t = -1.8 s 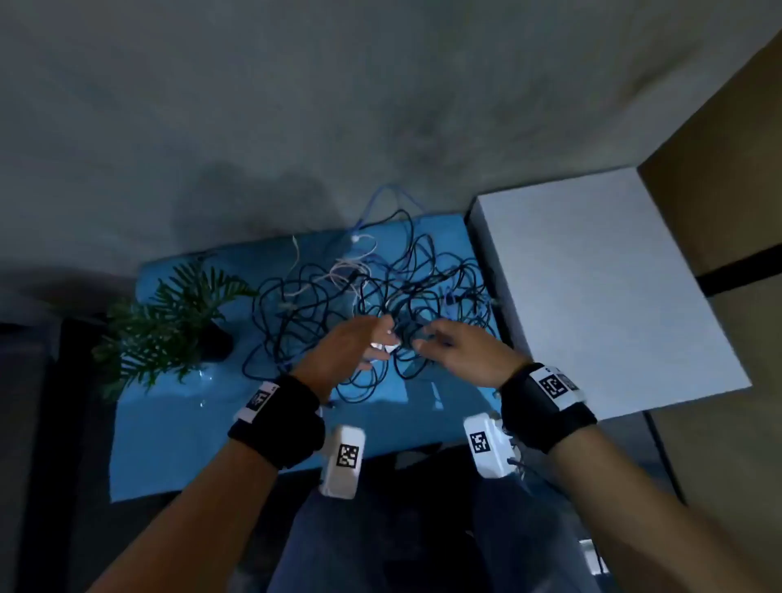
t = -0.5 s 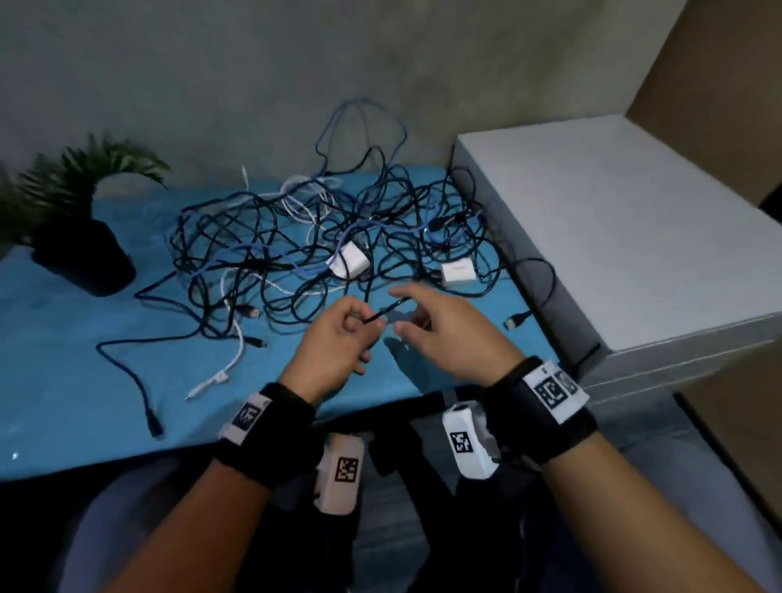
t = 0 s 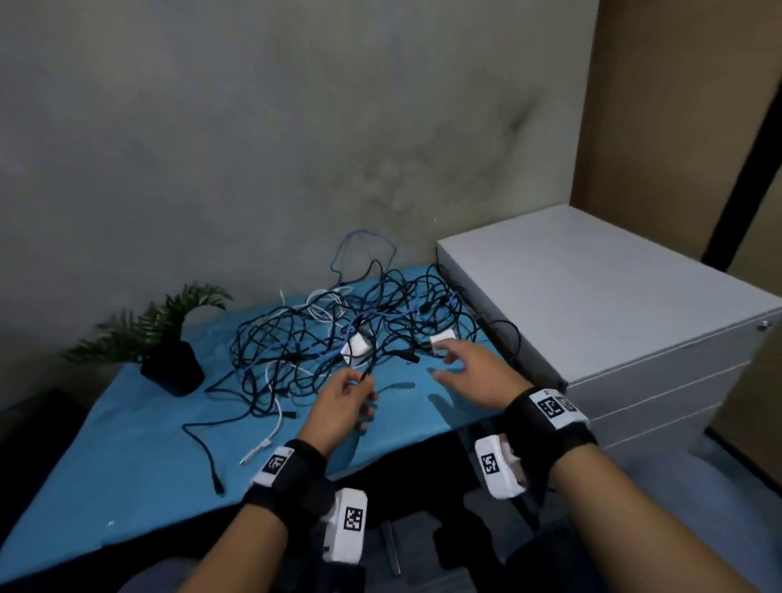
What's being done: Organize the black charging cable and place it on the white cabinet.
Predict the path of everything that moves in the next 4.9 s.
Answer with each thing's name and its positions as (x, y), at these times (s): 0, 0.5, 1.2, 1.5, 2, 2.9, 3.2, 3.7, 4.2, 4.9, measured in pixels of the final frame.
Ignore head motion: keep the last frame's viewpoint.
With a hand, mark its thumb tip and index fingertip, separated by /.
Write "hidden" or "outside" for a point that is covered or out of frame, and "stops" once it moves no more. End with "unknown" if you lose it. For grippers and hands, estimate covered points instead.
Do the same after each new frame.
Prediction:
black charging cable with white adapter: (442, 339) (442, 339) (436, 354) (415, 314) (357, 308) (308, 255) (307, 252) (293, 264) (283, 265) (299, 309)
black cable with plug: (386, 355) (385, 388) (402, 387) stops
left hand: (372, 376)/(365, 389) (375, 383)/(379, 375) (386, 377)/(392, 379) (391, 345)/(391, 319) (334, 295)/(357, 291) (281, 280)/(299, 295) (228, 273)/(247, 282) (261, 272)/(290, 283) (212, 272)/(243, 249) (272, 285)/(289, 270)
right hand: (433, 371)/(433, 345) (404, 371)/(400, 365) (428, 357)/(435, 332) (405, 314)/(412, 307) (342, 326)/(339, 289) (325, 239)/(326, 248) (408, 252)/(411, 269) (313, 260)/(305, 267) (349, 285)/(345, 285) (309, 284)/(307, 293)

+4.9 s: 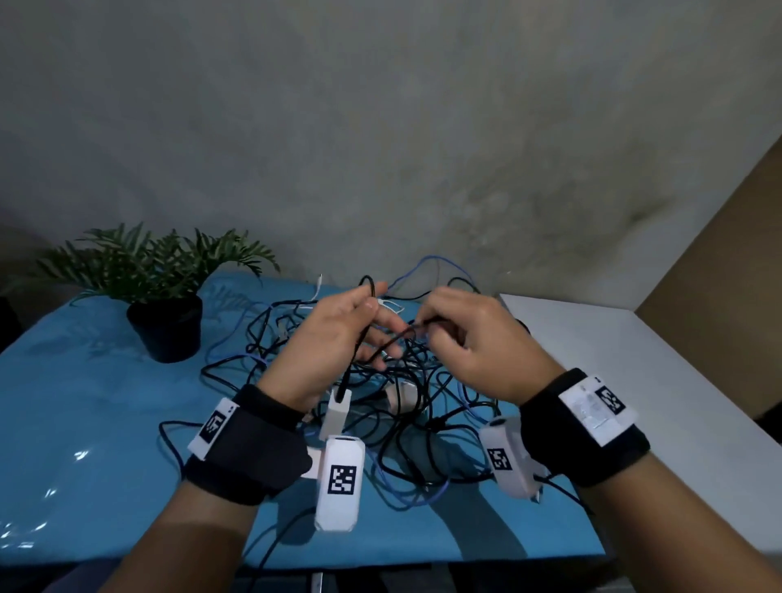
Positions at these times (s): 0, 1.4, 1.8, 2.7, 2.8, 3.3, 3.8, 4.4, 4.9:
black charging cable with white adapter: (389, 340) (389, 238) (442, 248) (460, 285) (482, 262) (554, 189) (563, 248) (531, 131) (479, 169)
left hand: (374, 299)/(397, 286) (302, 238)/(324, 263) (349, 272)/(364, 294) (366, 280)/(380, 305) (369, 268)/(381, 293) (402, 230)/(415, 258) (560, 273)/(553, 290) (611, 150)/(611, 184) (545, 188)/(535, 201)
right hand: (433, 323)/(421, 331) (521, 245)/(497, 250) (620, 154)/(582, 159) (618, 217)/(601, 209) (679, 166)/(660, 154) (758, 75)/(759, 53) (565, 185)/(547, 175) (488, 281)/(491, 302) (577, 149)/(563, 162)

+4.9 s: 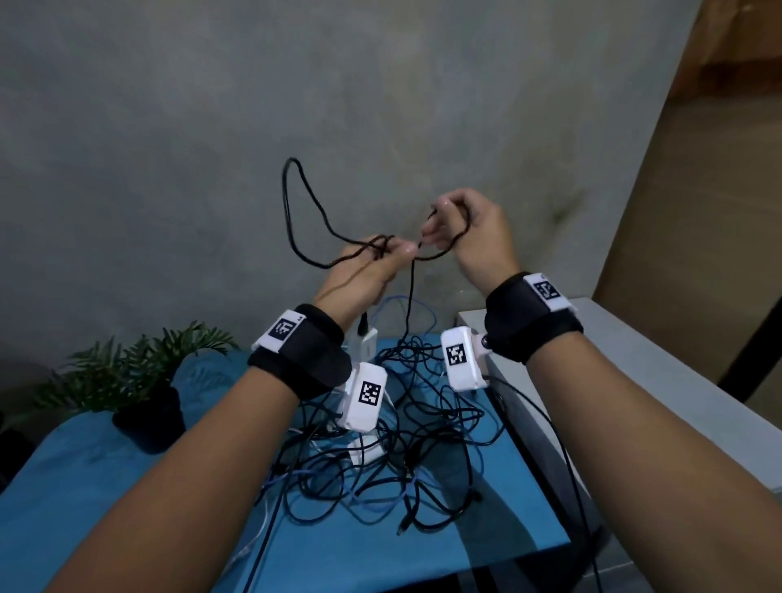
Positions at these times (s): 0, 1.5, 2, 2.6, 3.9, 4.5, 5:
black charging cable with white adapter: (360, 242) (387, 296) (366, 291) (352, 278) (347, 291) (378, 347) (360, 311)
left hand: (414, 246)/(408, 259) (381, 299)/(381, 309) (374, 273)/(384, 294) (352, 254)/(391, 248) (350, 268)/(386, 256) (394, 324)/(421, 322) (360, 270)/(397, 266)
right hand: (437, 206)/(429, 218) (431, 253)/(404, 213) (409, 277)/(386, 293) (410, 308)/(396, 312) (409, 351)/(405, 364) (419, 295)/(423, 292) (410, 326)/(400, 343)

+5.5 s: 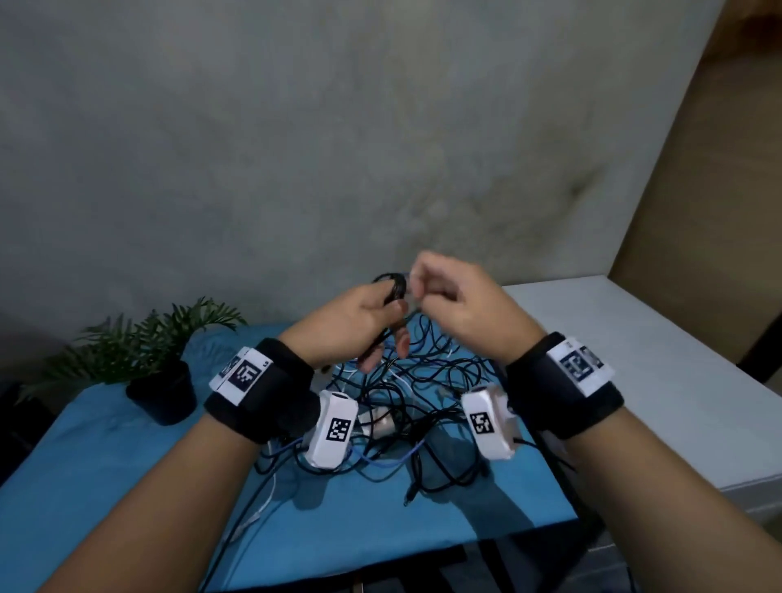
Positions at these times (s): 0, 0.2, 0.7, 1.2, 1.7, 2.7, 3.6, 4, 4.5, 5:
black charging cable with white adapter: (393, 293) (393, 283) (365, 282) (403, 315) (412, 298) (405, 308) (399, 307) (402, 305) (393, 298) (405, 299)
left hand: (408, 298)/(423, 305) (394, 274)/(429, 297) (364, 229)/(387, 225) (414, 294)/(426, 330) (411, 274)/(395, 302) (406, 327)/(413, 329) (400, 312)/(395, 286) (421, 317)/(410, 288) (423, 319)/(420, 283) (421, 317)/(410, 320)
right hand: (421, 299)/(418, 300) (441, 251)/(442, 249) (388, 340)/(379, 344) (427, 307)/(427, 318) (430, 279)/(417, 263) (434, 261)/(420, 284) (426, 281)/(418, 315) (433, 277)/(416, 303) (428, 274)/(414, 294) (442, 262)/(423, 282)

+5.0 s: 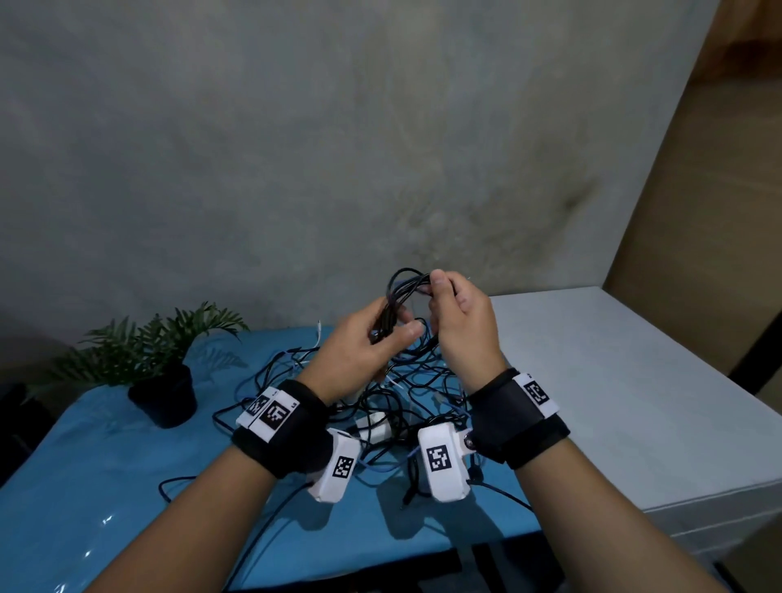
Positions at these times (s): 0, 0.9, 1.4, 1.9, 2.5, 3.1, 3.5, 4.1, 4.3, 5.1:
black charging cable with white adapter: (403, 306) (386, 310) (397, 310) (421, 317) (403, 310) (431, 304) (431, 307) (476, 307) (481, 321) (518, 314)
left hand: (418, 323)/(408, 326) (367, 284)/(374, 295) (382, 285)/(376, 302) (404, 289)/(406, 307) (386, 281)/(377, 296) (410, 291)/(412, 279) (419, 297)/(415, 279) (462, 304)/(457, 287) (473, 316)/(462, 300) (434, 521)/(432, 496)
right hand: (439, 271)/(420, 290) (426, 333)/(420, 300) (427, 320)/(418, 317) (425, 315)/(412, 309) (417, 319)/(401, 323) (480, 290)/(463, 292) (479, 305)/(470, 306) (477, 334)/(452, 332) (482, 342)/(464, 347) (528, 323)/(519, 330)

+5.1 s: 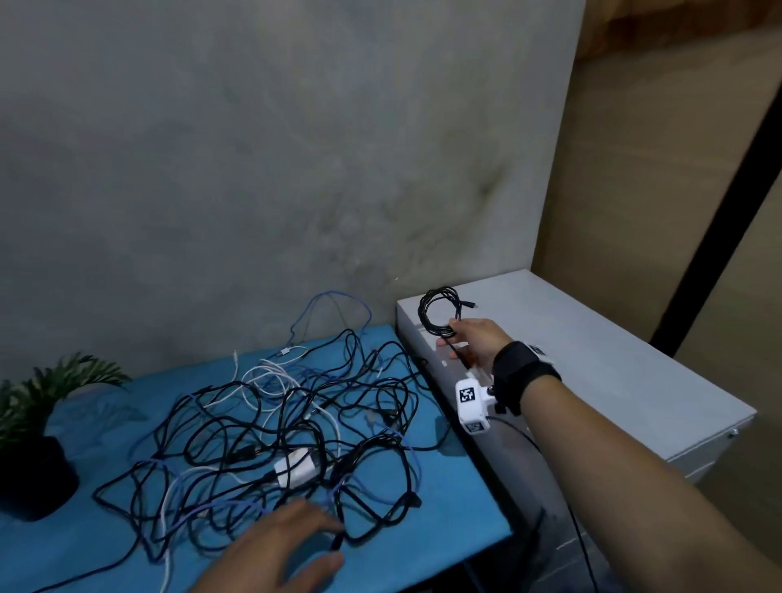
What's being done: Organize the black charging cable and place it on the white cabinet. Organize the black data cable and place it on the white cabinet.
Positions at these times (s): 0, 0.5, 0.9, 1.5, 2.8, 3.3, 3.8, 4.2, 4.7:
black data cable: (104, 569) (104, 569) (104, 569) (104, 569) (104, 569) (132, 477) (156, 248) (189, 286) (231, 283)

